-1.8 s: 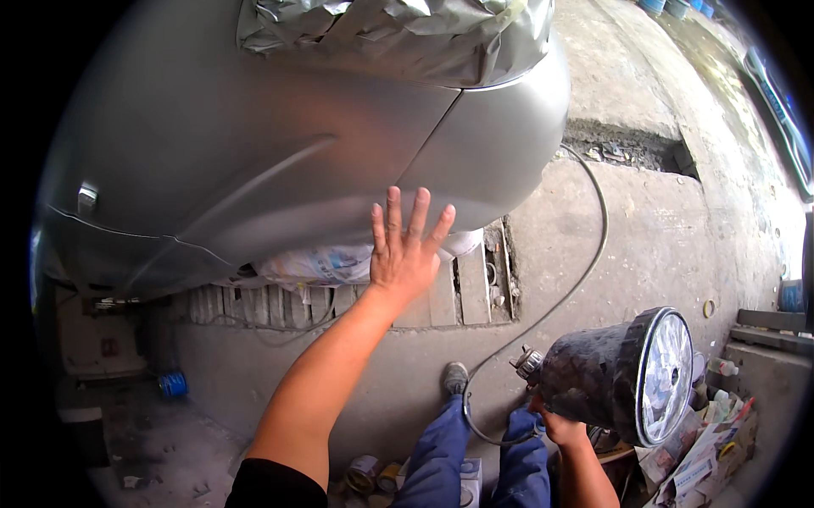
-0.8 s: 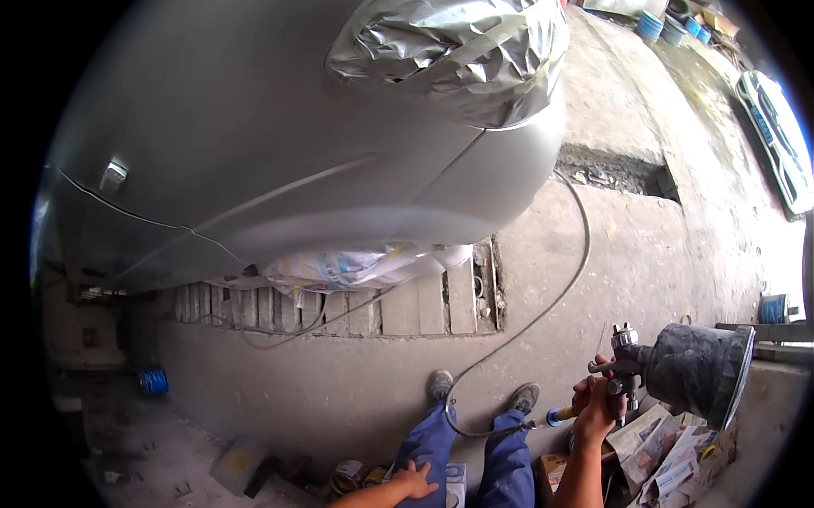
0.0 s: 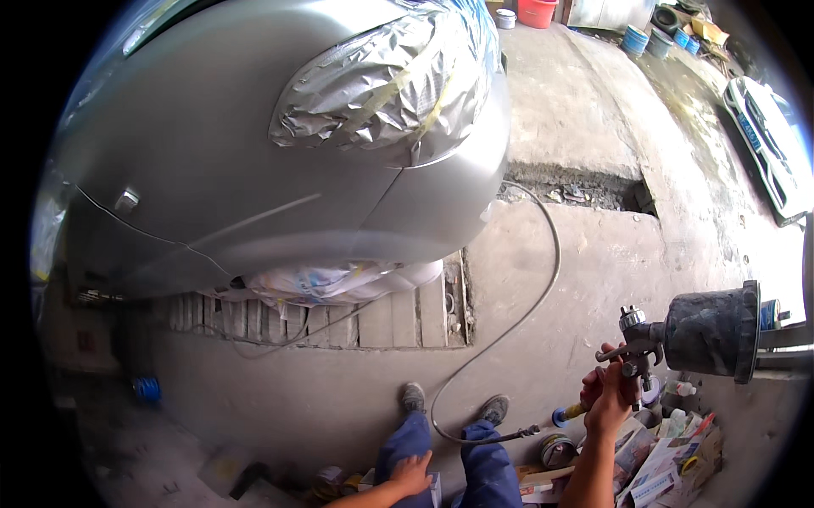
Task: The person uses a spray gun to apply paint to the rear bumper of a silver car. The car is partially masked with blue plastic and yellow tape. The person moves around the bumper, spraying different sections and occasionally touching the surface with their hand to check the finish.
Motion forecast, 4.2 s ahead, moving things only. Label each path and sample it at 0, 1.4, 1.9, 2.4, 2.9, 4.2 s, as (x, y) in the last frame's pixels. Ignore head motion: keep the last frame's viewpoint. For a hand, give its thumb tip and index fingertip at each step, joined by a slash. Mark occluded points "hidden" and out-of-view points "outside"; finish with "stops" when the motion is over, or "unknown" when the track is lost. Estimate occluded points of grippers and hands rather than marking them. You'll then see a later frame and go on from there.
paint spray gun with black cup: (682, 335) (520, 372) (525, 383) (603, 344) (541, 356) (539, 320)
gray air hose: (499, 339) (421, 411) (421, 408) (425, 408) (419, 410) (425, 403)
left hand: (435, 476)/(428, 452) (407, 502)/(392, 504) (415, 494)/(407, 493) (449, 498)/(448, 487) (442, 490)/(441, 481) (443, 471)/(441, 464)
right hand: (610, 364)/(610, 347) (473, 412)/(474, 402) (477, 402)/(479, 390) (551, 356)/(555, 347) (500, 371)/(502, 365) (505, 345)/(503, 347)

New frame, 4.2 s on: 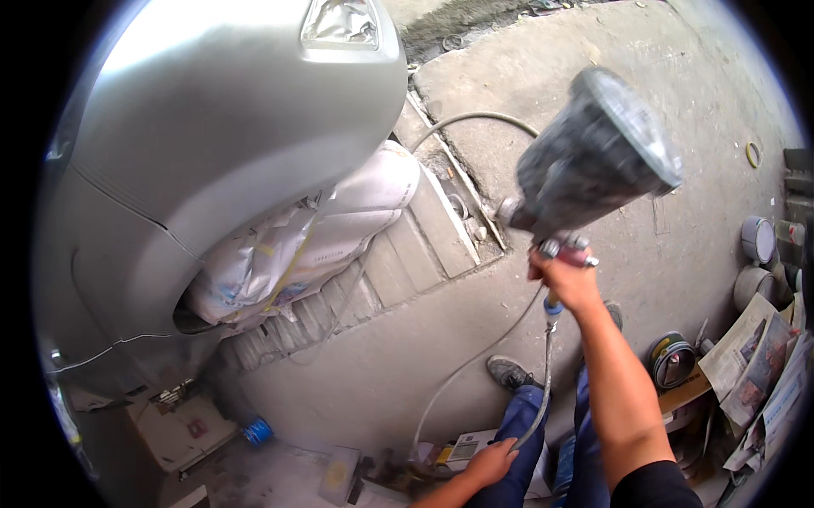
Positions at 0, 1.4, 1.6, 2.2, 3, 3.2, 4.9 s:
paint spray gun with black cup: (579, 178) (540, 240) (614, 225) (673, 245) (753, 206) (783, 297) hidden
gray air hose: (468, 363) (433, 359) (443, 357) (457, 359) (453, 375) (429, 374) (492, 416)
left hand: (517, 450)/(514, 438) (478, 453)/(469, 449) (486, 466)/(478, 462) (498, 494)/(486, 492) (489, 491)/(479, 484) (477, 488)/(469, 478) (685, 381)/(654, 394)
right hand: (535, 248)/(535, 251) (511, 294)/(507, 290) (559, 291)/(556, 288) (580, 344)/(573, 327) (646, 356)/(634, 336) (623, 452)/(612, 428) unknown

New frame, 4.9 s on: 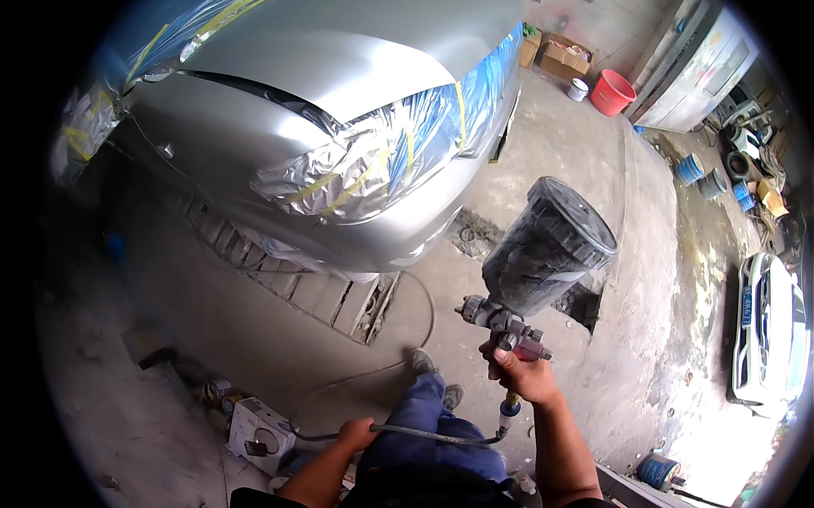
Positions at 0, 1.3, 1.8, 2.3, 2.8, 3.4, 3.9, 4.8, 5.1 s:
paint spray gun with black cup: (528, 273) (596, 216) (618, 250) (505, 360) (572, 287) (554, 283) (522, 290) (512, 260) (570, 227)
gray air hose: (324, 386) (398, 391) (394, 398) (392, 395) (395, 394) (393, 397) (407, 381) (429, 365) (442, 350)
left hand: (383, 430)/(371, 427) (488, 415)/(481, 421) (485, 422)/(479, 424) (463, 444)/(456, 447) (480, 423)/(474, 422) (469, 434)/(461, 433) (464, 440)/(457, 441) (501, 420)/(492, 423) (502, 383)/(494, 381)
right hand: (503, 345)/(494, 347) (566, 263)/(561, 264) (576, 274)/(573, 268) (488, 352)/(488, 344) (532, 304)/(532, 295) (520, 306)/(516, 302) (505, 319)/(500, 315) (497, 285)/(490, 290) (544, 237)/(536, 240)

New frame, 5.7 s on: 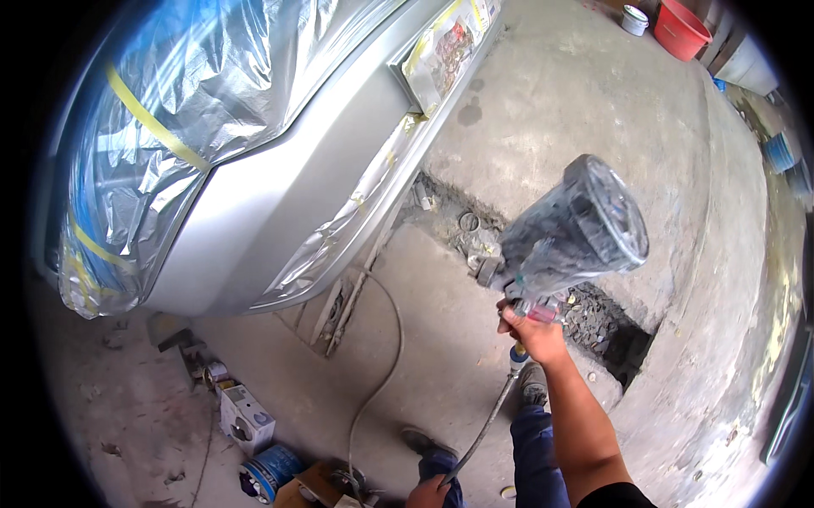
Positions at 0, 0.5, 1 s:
paint spray gun with black cup: (557, 244) (593, 300) (697, 178)
left hand: (450, 485)/(443, 476) (461, 487)/(453, 479) (464, 475)/(454, 467)
right hand: (504, 311)/(502, 310) (526, 347)/(526, 337) (624, 227)/(617, 214)

